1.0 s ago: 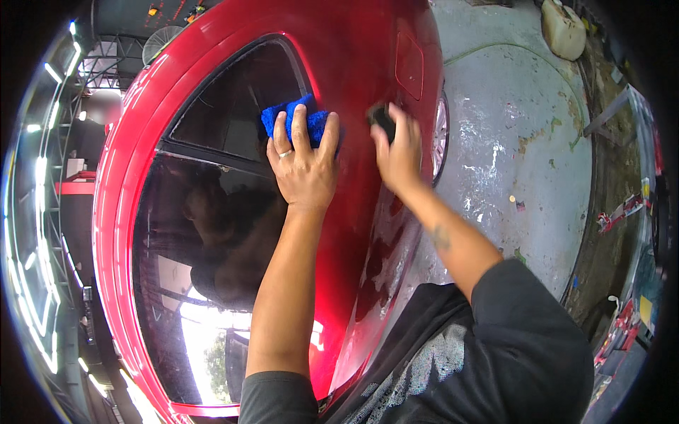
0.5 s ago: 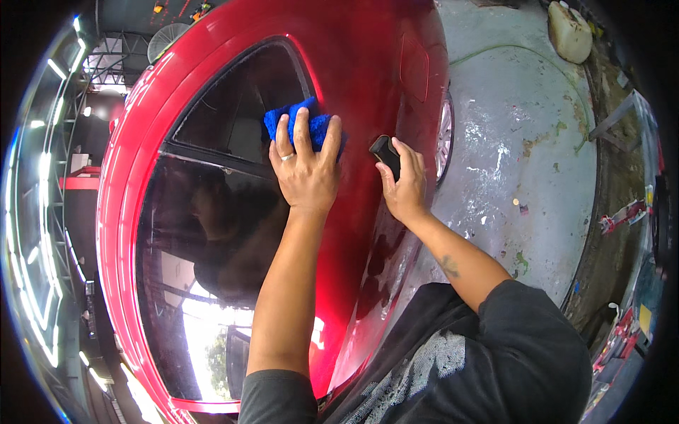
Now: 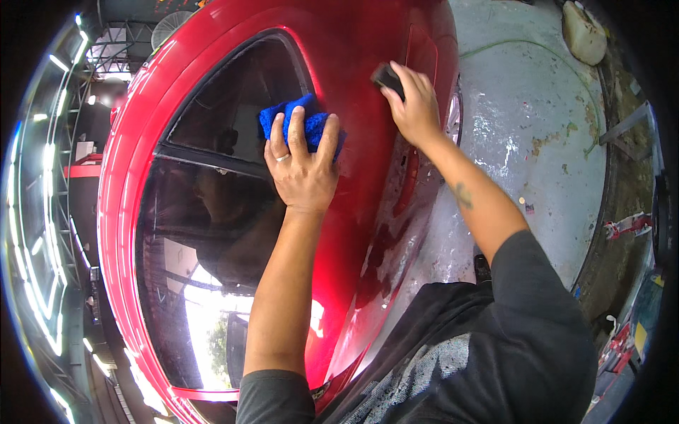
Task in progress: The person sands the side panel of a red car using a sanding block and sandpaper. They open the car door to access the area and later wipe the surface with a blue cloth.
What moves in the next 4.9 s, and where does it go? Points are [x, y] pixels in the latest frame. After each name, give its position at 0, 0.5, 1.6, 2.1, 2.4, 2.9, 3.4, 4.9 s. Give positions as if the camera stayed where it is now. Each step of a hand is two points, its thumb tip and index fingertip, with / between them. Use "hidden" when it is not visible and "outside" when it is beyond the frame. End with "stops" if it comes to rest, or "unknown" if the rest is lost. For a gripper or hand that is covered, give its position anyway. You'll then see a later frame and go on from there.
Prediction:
black sanding block: [388, 79] [376, 66] [375, 69] [388, 104] [395, 97] [399, 84] [375, 95] [382, 202]
right hand: [386, 93]/[394, 68] [379, 81]/[383, 53] [367, 85]/[382, 63] [381, 118]/[397, 95] [388, 113]/[403, 92] [389, 100]/[405, 81] [368, 109]/[383, 86] [381, 212]/[393, 186]

